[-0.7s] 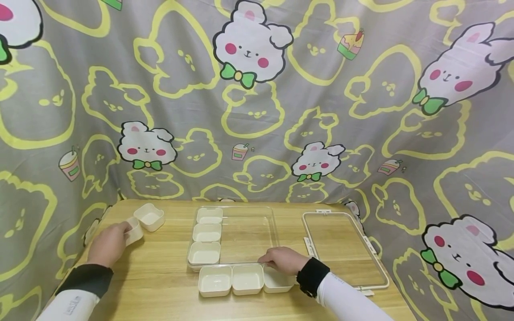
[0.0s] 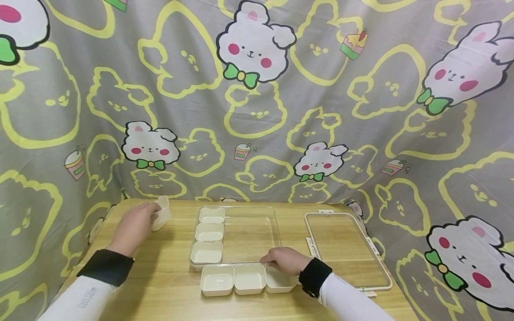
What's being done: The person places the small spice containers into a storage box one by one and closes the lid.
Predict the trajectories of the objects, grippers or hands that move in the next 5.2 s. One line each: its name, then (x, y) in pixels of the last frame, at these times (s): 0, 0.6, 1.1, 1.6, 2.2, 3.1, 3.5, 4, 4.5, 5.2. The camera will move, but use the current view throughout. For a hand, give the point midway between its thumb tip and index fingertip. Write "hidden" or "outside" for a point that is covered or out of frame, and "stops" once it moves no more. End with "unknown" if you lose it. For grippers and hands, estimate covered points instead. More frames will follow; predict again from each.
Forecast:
small cream spice container: (158, 213) (193, 203) (220, 205) (236, 207) (239, 217) stops
left hand: (155, 216) (194, 210) (221, 212) (235, 214) (241, 223) (237, 228) (237, 226) (240, 223) (238, 218) (198, 207)

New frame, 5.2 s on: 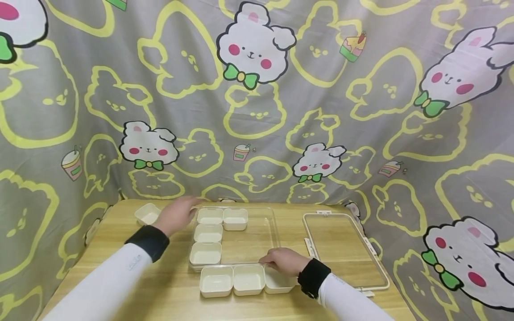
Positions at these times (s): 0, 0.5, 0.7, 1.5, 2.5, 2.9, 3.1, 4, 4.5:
small cream spice container: (147, 214) (147, 214) (151, 216) (151, 217) (147, 221) (147, 221) (149, 221) (148, 223) (156, 224)
left hand: (197, 207) (155, 213) (147, 220) (145, 228) (153, 229) (154, 230) (149, 230) (149, 232) (157, 230)

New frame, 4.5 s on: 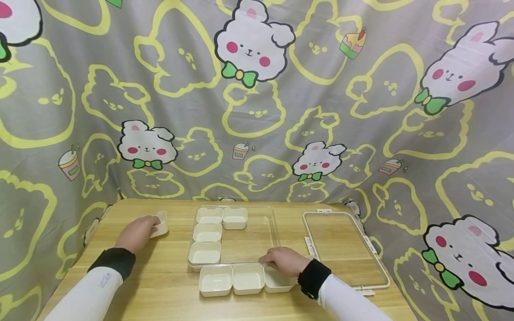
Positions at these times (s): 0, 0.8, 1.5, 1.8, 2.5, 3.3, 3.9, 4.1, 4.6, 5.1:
small cream spice container: (155, 224) (186, 211) (216, 211) (227, 214) (237, 226) (235, 237) stops
left hand: (156, 230) (188, 220) (219, 220) (228, 223) (237, 234) (236, 244) (236, 242) (236, 242) (236, 239) (215, 231)

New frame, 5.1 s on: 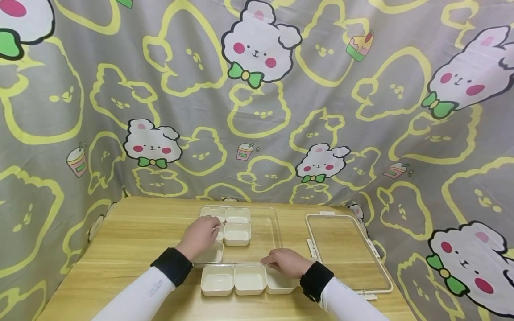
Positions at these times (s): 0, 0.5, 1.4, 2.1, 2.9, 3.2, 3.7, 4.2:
left hand: (218, 230) (193, 234) (193, 239) stops
right hand: (265, 268) (264, 268) (264, 268) (273, 272) (278, 292) stops

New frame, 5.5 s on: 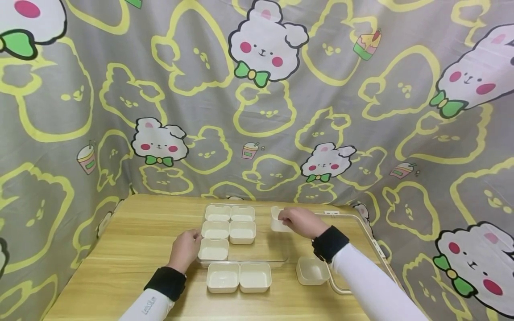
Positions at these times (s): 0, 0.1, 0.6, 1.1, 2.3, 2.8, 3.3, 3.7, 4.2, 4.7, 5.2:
small cream spice container: (284, 219) (282, 217) (273, 210) (269, 211) (268, 218) stops
right hand: (284, 224) (282, 222) (270, 214) (266, 216) (266, 224) (266, 224) (280, 223) (295, 234) (306, 254) (314, 270) (317, 283)

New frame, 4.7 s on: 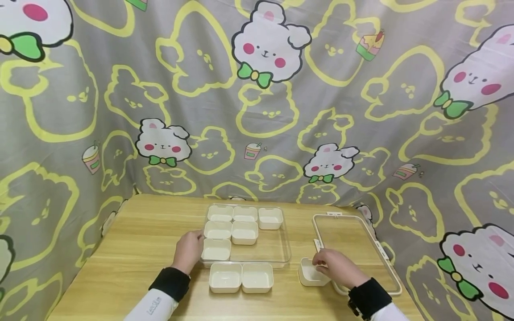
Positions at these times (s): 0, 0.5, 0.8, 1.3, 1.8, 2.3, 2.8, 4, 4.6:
small cream spice container: (314, 272) (315, 272) (315, 271) (313, 269) (312, 267) (311, 252) (297, 230) (273, 229) (273, 238)
right hand: (316, 271) (319, 284) (318, 283) (316, 281) (317, 278) (317, 262) (301, 239) (277, 236) (276, 246)

